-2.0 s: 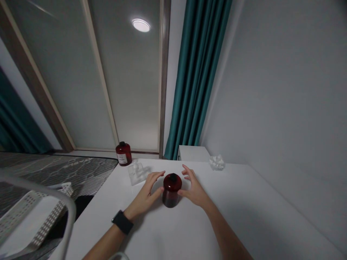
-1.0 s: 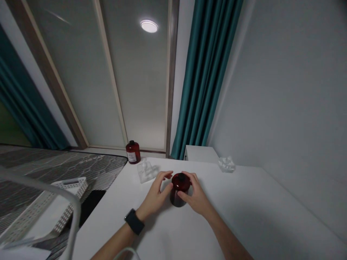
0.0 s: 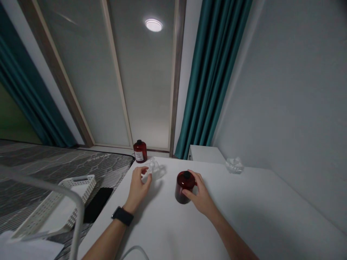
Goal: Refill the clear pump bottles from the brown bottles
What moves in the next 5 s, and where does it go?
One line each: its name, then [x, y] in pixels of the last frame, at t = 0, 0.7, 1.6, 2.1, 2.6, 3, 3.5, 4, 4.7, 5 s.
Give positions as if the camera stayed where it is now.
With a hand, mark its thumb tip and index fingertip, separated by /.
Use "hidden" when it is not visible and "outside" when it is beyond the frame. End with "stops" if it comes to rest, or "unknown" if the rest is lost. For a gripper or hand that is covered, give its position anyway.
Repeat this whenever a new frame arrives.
brown bottle with white label: [184, 187] [183, 184] [175, 166] [173, 164] [171, 159] stops
clear faceted bottle: [152, 168] [152, 170] [154, 172] [153, 172] [153, 171] [154, 173] [172, 177] [185, 169] stops
left hand: [149, 174]/[149, 170] [151, 175]/[148, 168] [150, 177]/[147, 169] [150, 178]/[147, 169] [149, 178]/[147, 170] [149, 180]/[147, 170] [156, 180]/[156, 171] [152, 177]/[152, 170] [142, 155]/[133, 147] [144, 152]/[134, 143]
right hand: [184, 189]/[187, 171] [183, 187]/[186, 169] [180, 168]/[185, 157] [174, 176]/[180, 157] [172, 170]/[180, 153] [179, 168]/[179, 156] [175, 182]/[174, 167] [187, 171]/[192, 162] [173, 198]/[164, 198] [174, 198]/[165, 200]

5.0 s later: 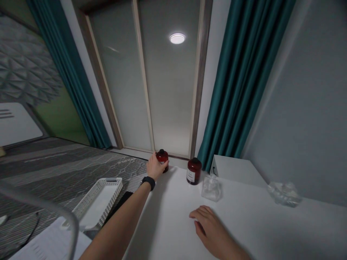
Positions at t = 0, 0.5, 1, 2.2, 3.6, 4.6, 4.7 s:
brown bottle with white label: [162, 161] [164, 163] [184, 186] [212, 232] stops
small black bottle cap: [162, 152] [165, 153] [189, 179] [232, 243] [233, 240] [235, 241] [235, 242]
left hand: [167, 161]/[157, 152] [168, 163]/[162, 153] [186, 192]/[182, 172] [216, 246]/[215, 216] stops
right hand: [200, 223]/[189, 222] [198, 222]/[189, 222] [202, 230]/[191, 226] [224, 236]/[225, 232] [228, 240]/[227, 223] [230, 242]/[227, 231] [230, 243]/[227, 229]

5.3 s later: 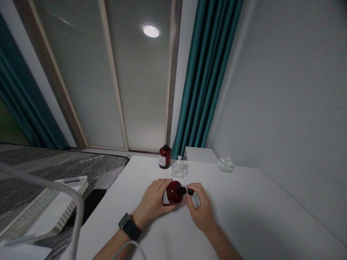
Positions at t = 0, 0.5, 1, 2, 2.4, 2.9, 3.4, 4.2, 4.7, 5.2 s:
brown bottle with white label: [172, 193] [166, 188] [168, 191] [168, 189] [167, 184] [168, 179] stops
small black bottle cap: [191, 192] [186, 191] [189, 187] [187, 176] stops
left hand: [175, 203]/[174, 182] [172, 193]/[168, 175] [173, 196]/[170, 176] [172, 194]/[169, 176] [170, 189]/[165, 173] [165, 185]/[162, 171] [183, 198]/[188, 196] [208, 195]/[213, 189] [213, 185]/[216, 181] [211, 182]/[214, 181]
right hand: [190, 193]/[186, 189] [185, 191]/[187, 189] [189, 191]/[186, 182] [189, 177]/[186, 171] [190, 181]/[184, 177] [189, 192]/[182, 188] [192, 189]/[186, 185] [217, 186]/[214, 180] [224, 169]/[233, 164] [221, 165]/[229, 162]

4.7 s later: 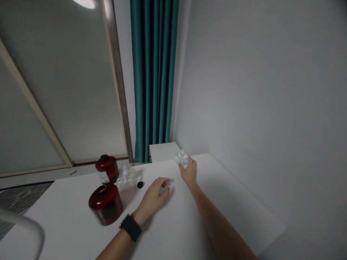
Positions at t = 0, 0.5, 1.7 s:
clear faceted bottle: [182, 158] [181, 158] [158, 203]
left hand: [167, 188]/[171, 182] [165, 187]/[168, 184] [157, 211]/[154, 200]
right hand: [181, 164]/[188, 158] [179, 161]/[185, 156] [162, 214]/[164, 200]

